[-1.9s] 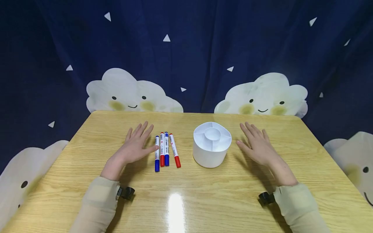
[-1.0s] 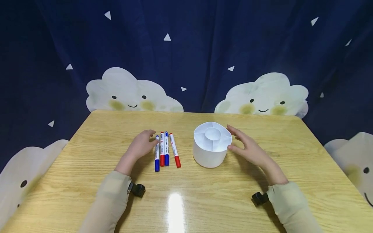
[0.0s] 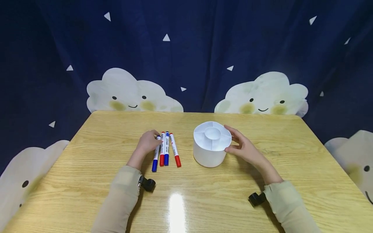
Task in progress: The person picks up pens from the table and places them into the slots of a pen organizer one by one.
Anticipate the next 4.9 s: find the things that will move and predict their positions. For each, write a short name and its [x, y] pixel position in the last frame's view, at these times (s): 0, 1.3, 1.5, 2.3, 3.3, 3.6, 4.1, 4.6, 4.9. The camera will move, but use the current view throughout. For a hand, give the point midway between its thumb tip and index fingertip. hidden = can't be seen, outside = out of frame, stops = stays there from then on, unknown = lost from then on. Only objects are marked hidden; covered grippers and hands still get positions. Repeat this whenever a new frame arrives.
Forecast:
white marker with blue cap: [157, 153] [166, 126] [169, 122] [179, 108] [195, 116] [198, 122] [199, 125] [199, 126] [196, 129]
left hand: [162, 138] [161, 111] [163, 107] [169, 95] [190, 106] [192, 110] [197, 118] [198, 123] [193, 127]

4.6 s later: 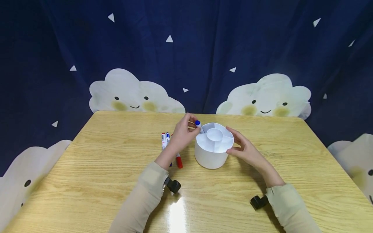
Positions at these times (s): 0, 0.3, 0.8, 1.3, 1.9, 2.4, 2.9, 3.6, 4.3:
white marker with red cap: [164, 141] [164, 141] [164, 141] [164, 141] [164, 150] [162, 143] [166, 135] [173, 127] [185, 117]
left hand: [200, 124] [195, 128] [173, 129] [167, 134] [167, 135] [164, 127] [167, 119] [172, 110] [183, 99]

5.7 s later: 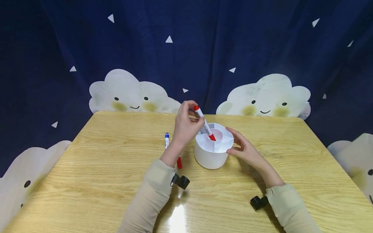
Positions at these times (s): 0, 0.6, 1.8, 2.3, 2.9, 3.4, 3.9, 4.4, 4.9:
white marker with red cap: [205, 125] [209, 130] stops
white marker with blue cap: [167, 140] [167, 140] [167, 140] [167, 140] [167, 140] [167, 150] [166, 148] [168, 145] [171, 138]
left hand: [201, 112] [208, 120] [185, 117] [177, 122] [170, 131] [171, 135] [171, 131] [173, 126] [174, 120]

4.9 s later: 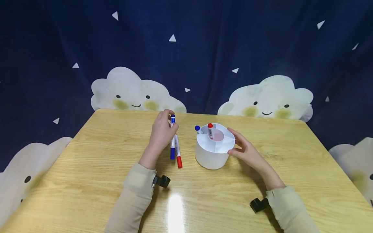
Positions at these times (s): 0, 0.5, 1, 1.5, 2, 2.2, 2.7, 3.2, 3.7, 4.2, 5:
white marker with blue cap: [173, 137] [180, 134] [190, 129] [196, 124] [198, 133] [200, 135] [201, 141] stops
left hand: [175, 119] [182, 116] [190, 110] [193, 107] [196, 118] [197, 121] [200, 131] [195, 128] [180, 129] [180, 137] [178, 139]

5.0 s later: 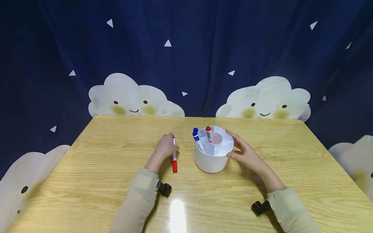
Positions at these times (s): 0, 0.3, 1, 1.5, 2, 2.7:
white marker with red cap: [174, 154] [174, 153] [174, 138] [180, 129] [196, 124] [214, 134]
left hand: [176, 142] [176, 140] [175, 125] [177, 116] [188, 110] [211, 124]

